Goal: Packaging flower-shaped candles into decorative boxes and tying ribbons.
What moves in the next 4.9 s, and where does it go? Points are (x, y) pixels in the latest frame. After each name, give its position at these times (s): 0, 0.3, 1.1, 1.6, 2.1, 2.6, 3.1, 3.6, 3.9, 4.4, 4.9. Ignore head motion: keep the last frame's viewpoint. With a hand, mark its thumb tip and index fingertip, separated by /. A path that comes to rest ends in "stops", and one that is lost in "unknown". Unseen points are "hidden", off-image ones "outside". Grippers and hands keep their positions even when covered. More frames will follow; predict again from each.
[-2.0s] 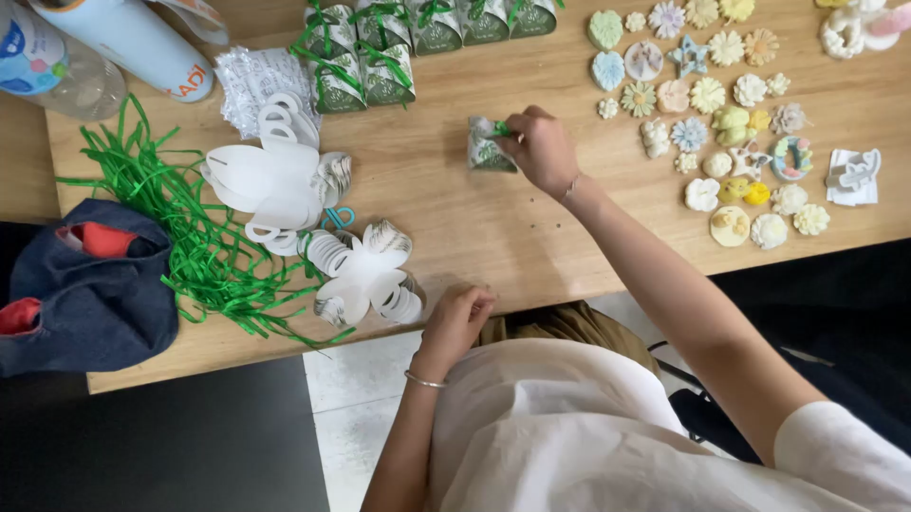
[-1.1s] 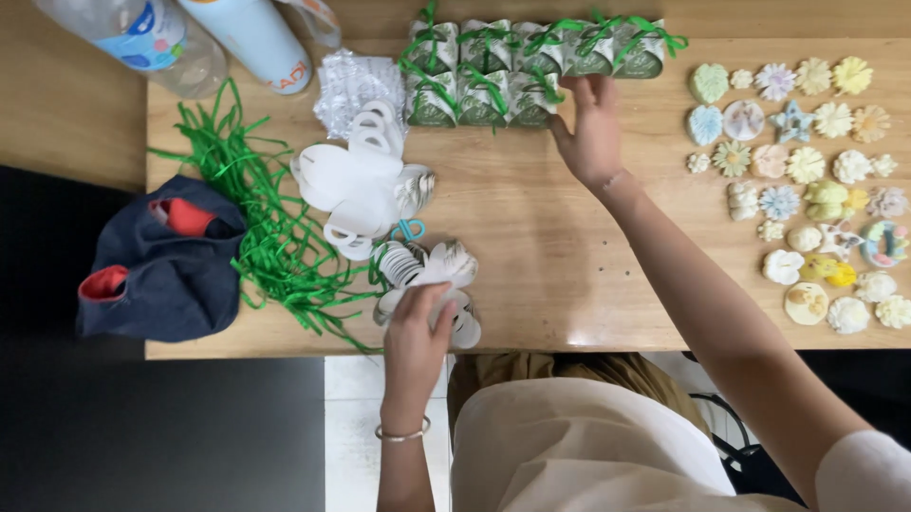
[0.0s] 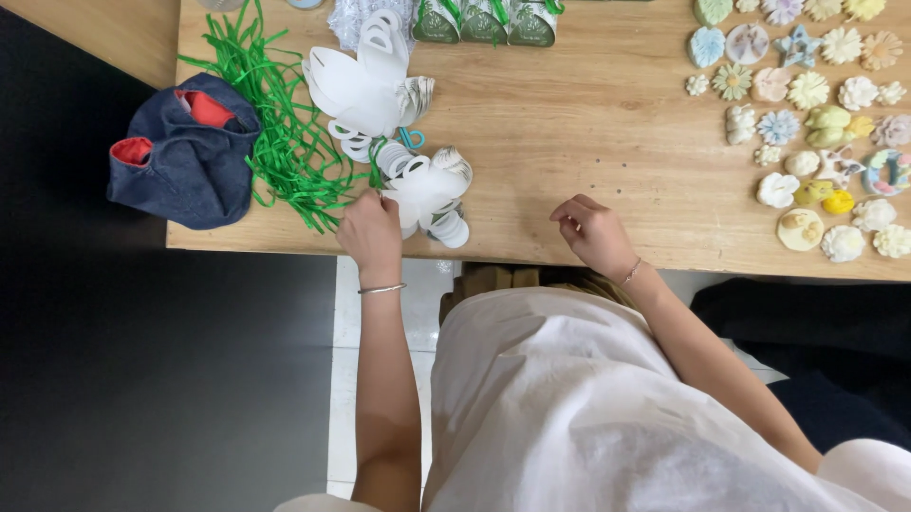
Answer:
foldable white and green paper box: (424, 192) (425, 191) (522, 151) (633, 132) (570, 165) stops
small printed plastic bag: hidden hidden hidden hidden hidden hidden outside (618, 67) (650, 136) (634, 151) (613, 166)
left hand: (385, 200)/(378, 207) (379, 191)/(376, 207) (511, 122)/(498, 105) (540, 115)/(541, 93) (524, 125)/(504, 130) outside outside (556, 81)/(540, 89) (551, 125)/(575, 130) (624, 149)/(632, 141) (600, 166)/(599, 163)
right hand: (566, 221)/(556, 218) (564, 232)/(555, 228) (616, 240)/(608, 234) (607, 240)/(607, 238) (601, 246)/(595, 239) (579, 230)/(575, 219) (584, 232)/(579, 226) (631, 108)/(637, 79) (680, 148)/(691, 132) (692, 159)/(714, 133) (694, 169)/(674, 167)

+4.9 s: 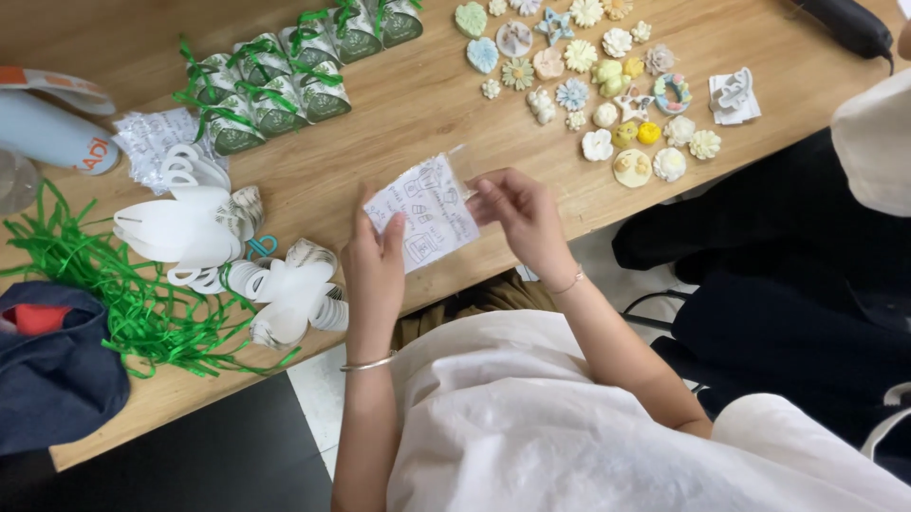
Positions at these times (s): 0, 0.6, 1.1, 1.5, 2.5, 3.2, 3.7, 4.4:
small printed plastic bag: (423, 212) (455, 235) (448, 210) (444, 202) (448, 221) (439, 231) (433, 248) (415, 275)
white figurine candle: (541, 105) (541, 105) (541, 105) (541, 105) (541, 105) (537, 100) (513, 82) (496, 87)
left hand: (410, 217)/(415, 211) (432, 218)/(427, 216) (440, 219)/(433, 225) (473, 232)/(467, 231) (459, 255)/(446, 189) (455, 253)/(432, 194) (448, 273)/(424, 213) (429, 298)/(397, 238)
right hand: (485, 187)/(473, 189) (456, 218)/(460, 205) (473, 213)/(482, 180) (453, 235)/(442, 213) (488, 213)/(468, 203) (529, 115)/(547, 99) (506, 108)/(524, 57) (521, 99)/(504, 51)

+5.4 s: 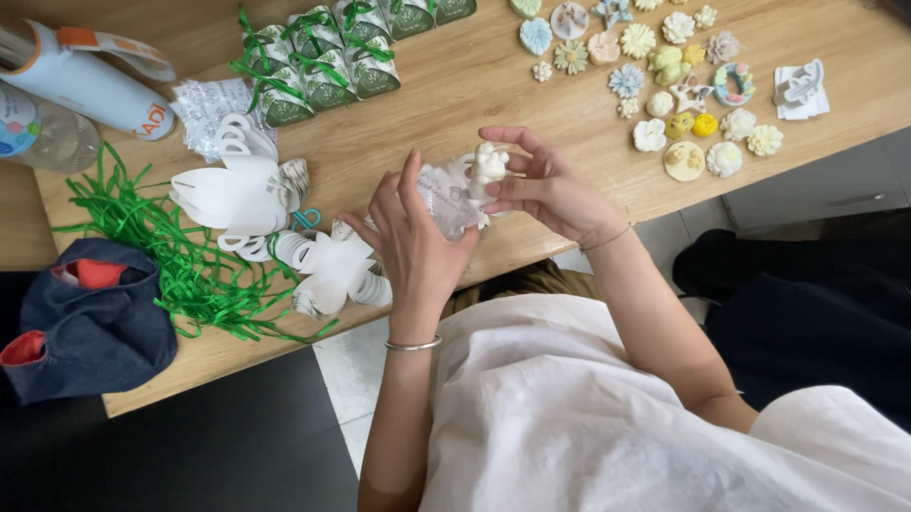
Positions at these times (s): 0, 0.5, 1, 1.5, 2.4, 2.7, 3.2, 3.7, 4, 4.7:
small printed plastic bag: (450, 199) (458, 202) (454, 204) (453, 213) (504, 216) (502, 209) (467, 190) (454, 186) (481, 202) (484, 179)
white figurine candle: (487, 171) (481, 197) (489, 173) (472, 198) (493, 217) (480, 214) (459, 205) (449, 202) (484, 220) hidden
left hand: (474, 226)/(408, 155) (482, 236)/(421, 153) (468, 225)/(369, 164) (459, 224)/(452, 193) (519, 240)/(504, 198) (524, 228)/(509, 189) (450, 194)/(453, 168) (450, 196)/(431, 171) (450, 209)/(453, 183) (505, 217)/(412, 139)
right hand: (498, 185)/(482, 135) (493, 211)/(473, 173) (499, 196)/(491, 157) (489, 194)/(478, 175) (517, 241)/(491, 200) (500, 237)/(481, 190) (540, 169)/(507, 167) (507, 178)/(502, 153) (522, 179)/(524, 159) (524, 164)/(526, 162)

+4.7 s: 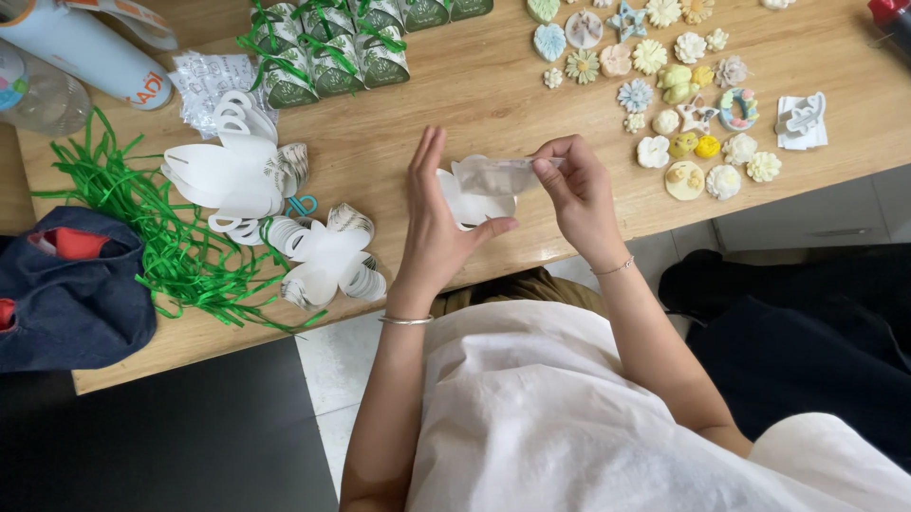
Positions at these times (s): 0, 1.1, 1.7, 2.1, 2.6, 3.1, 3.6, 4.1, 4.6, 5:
foldable white and green paper box: (474, 202) (474, 202) (474, 202) (474, 202) (474, 202) (474, 202) (447, 183) (460, 191) (465, 193) (471, 192)
small printed plastic bag: (494, 176) (501, 200) (498, 208) (492, 228) (478, 214) (474, 186) (467, 182) (471, 191) (472, 189) (475, 184)
white figurine candle: hidden (502, 214) (499, 211) (494, 230) (479, 216) (477, 186) (467, 184) (471, 190) stops
left hand: (513, 217)/(428, 129) (472, 197)/(475, 175) (470, 200)/(470, 197) (460, 214)/(459, 219) (490, 241)/(469, 195) (487, 205)/(445, 170) (451, 179)/(460, 130) (468, 207)/(460, 166) (470, 211)/(463, 154) (475, 206)/(464, 155)
right hand: (536, 165)/(538, 164) (537, 187)/(529, 175) (526, 183)/(523, 184) (512, 198)/(512, 204) (478, 185)/(476, 180) (489, 184)/(481, 180) (467, 197)/(474, 184) (479, 199)/(494, 181) (469, 209)/(489, 199) (476, 210)/(496, 206)

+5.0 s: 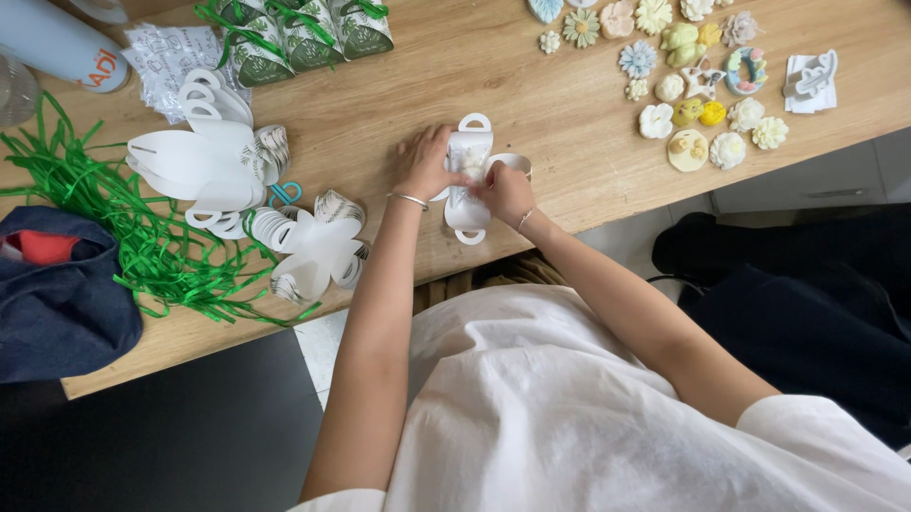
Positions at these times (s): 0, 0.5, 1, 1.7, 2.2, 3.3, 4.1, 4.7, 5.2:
foldable white and green paper box: (470, 185) (476, 175) (469, 173) (461, 181) (465, 181) (473, 180) (472, 180) (452, 186) (430, 157)
left hand: (469, 186)/(455, 131) (471, 185)/(456, 133) (454, 178)/(460, 146) (453, 201)/(436, 170) (474, 193)/(457, 157) (482, 191)/(474, 159) (478, 191)/(471, 157) (458, 221)/(437, 194) (148, 265)/(136, 260)
right hand: (470, 190)/(491, 184) (486, 240)/(472, 214) (484, 171)/(477, 164) (475, 168)/(475, 164) (482, 174)/(476, 158) (516, 149)/(522, 119) (481, 189)/(481, 163) (457, 181)/(454, 179) (428, 158)/(419, 155)

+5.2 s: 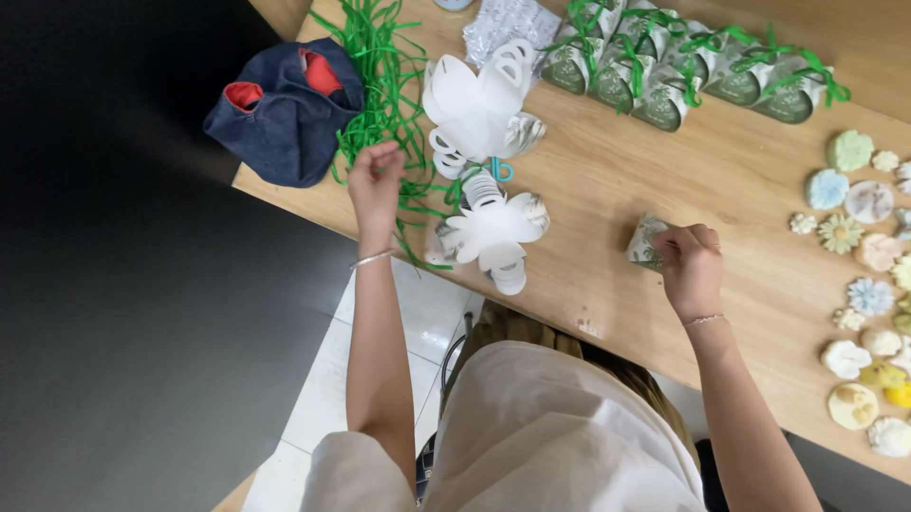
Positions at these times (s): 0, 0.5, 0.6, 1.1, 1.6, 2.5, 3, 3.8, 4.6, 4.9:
foldable white and green paper box: (652, 243) (638, 243) (638, 243) (655, 247) (655, 247) (662, 259) (658, 265) (683, 291) stops
green ribbon strand: hidden hidden hidden (572, 173) (708, 356) (621, 331) (631, 312) (691, 286) (720, 276) (727, 271)
left hand: (399, 155)/(394, 144) (415, 96)/(404, 88) (413, 90)/(404, 87) (575, 242)/(572, 238) (645, 375)/(638, 370) (656, 252)/(678, 238) (656, 257)/(660, 252) (670, 214)/(669, 215) (735, 262)/(739, 241) (746, 262)/(746, 238)
right hand: (660, 245)/(657, 238) (645, 235)/(646, 230) (644, 234)/(646, 231) (612, 247)/(599, 236) (769, 321)/(739, 307) (664, 267)/(658, 273) (661, 269)/(668, 273) (716, 306)/(708, 320) (748, 296)/(733, 276) (733, 292)/(741, 264)

